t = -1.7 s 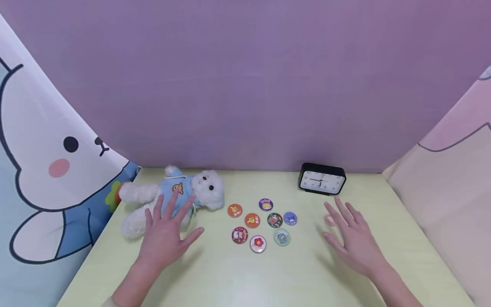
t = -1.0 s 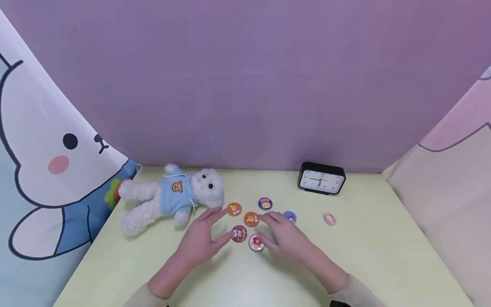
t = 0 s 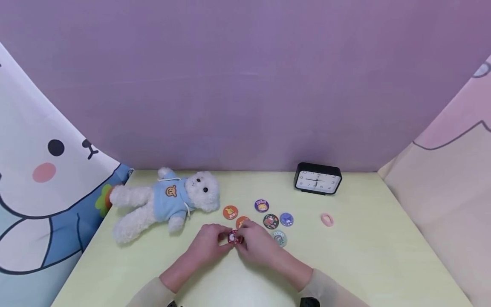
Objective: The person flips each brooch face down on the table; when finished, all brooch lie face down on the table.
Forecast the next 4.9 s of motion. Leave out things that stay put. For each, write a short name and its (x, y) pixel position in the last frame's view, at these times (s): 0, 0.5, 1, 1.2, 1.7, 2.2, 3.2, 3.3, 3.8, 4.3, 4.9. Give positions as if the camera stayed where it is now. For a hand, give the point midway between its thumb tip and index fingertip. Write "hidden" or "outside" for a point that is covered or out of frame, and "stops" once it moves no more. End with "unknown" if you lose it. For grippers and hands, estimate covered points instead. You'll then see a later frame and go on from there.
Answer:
white brooch with red flower: (253, 247) (253, 247) (253, 247) (253, 247) (253, 247) (253, 247) (251, 234) (251, 231) (254, 235) (255, 241) (255, 243)
left hand: (233, 239) (231, 229) (232, 232) (231, 234) (231, 242) (234, 243) (247, 231) (247, 230) (253, 238) (252, 244) (252, 248)
right hand: (232, 240) (235, 231) (238, 227) (238, 228) (234, 239) (252, 235) (253, 236) (255, 233) (258, 232) (255, 243) (257, 245)

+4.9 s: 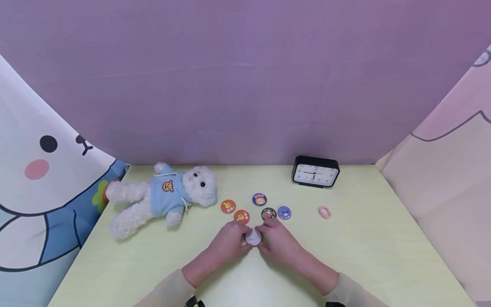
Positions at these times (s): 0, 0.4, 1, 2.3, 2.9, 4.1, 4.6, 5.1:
left hand: (250, 242) (250, 241) (237, 220) (243, 211) (242, 216) (231, 212) (225, 211) (228, 204)
right hand: (254, 239) (255, 238) (247, 220) (250, 207) (246, 215) (245, 215) (231, 209) (234, 203)

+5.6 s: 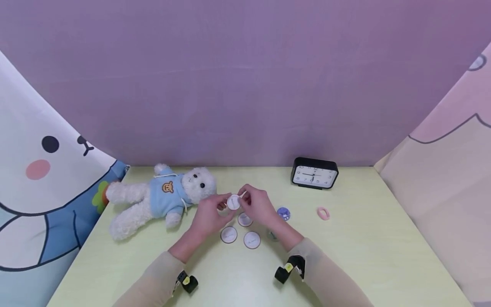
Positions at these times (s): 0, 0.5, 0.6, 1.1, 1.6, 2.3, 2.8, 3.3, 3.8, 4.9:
orange cartoon brooch: (234, 201) (231, 207) (230, 207) (231, 212) hidden hidden hidden hidden hidden hidden
purple cartoon brooch: (261, 199) (261, 199) (261, 199) (259, 200) (257, 201) (255, 201) (253, 199) (254, 189) (254, 193) (252, 200)
left hand: (231, 203) (228, 208) (227, 210) (229, 213) (248, 202) (250, 207) (250, 201) (250, 189) (252, 193) (251, 203)
right hand: (237, 199) (234, 204) (233, 206) (239, 202) (260, 201) (258, 201) (255, 200) (257, 190) (256, 190) (255, 200)

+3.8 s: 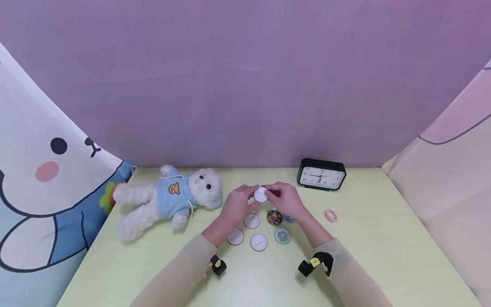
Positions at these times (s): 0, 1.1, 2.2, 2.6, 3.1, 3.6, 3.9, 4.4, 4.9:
dark green patterned brooch: (275, 217) (275, 217) (274, 218) (274, 213) (276, 219) (274, 210) (273, 202) (272, 207) (272, 212)
left hand: (259, 195) (257, 204) (270, 218) (272, 211) (267, 223) (269, 209) (270, 203) (270, 208) (269, 215)
right hand: (262, 191) (261, 201) (279, 216) (276, 215) (280, 220) (277, 212) (276, 203) (275, 206) (273, 213)

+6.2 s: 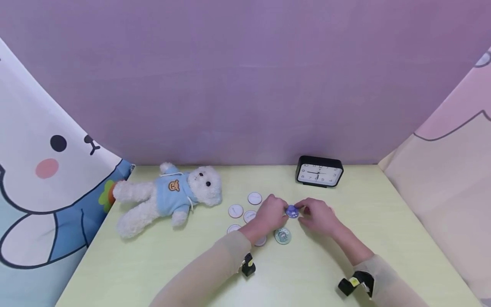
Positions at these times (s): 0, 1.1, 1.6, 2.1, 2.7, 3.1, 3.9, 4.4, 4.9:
pale teal brooch: (282, 235) (282, 235) (282, 235) (282, 235) (282, 235) (282, 239) (285, 224) (284, 220) (282, 226)
left hand: (286, 215) (289, 204) (289, 211) (288, 214) (277, 231) (278, 240) (281, 220) (281, 219) (280, 227)
right hand: (296, 213) (297, 201) (294, 210) (295, 214) (290, 234) (287, 240) (290, 226) (289, 219) (285, 227)

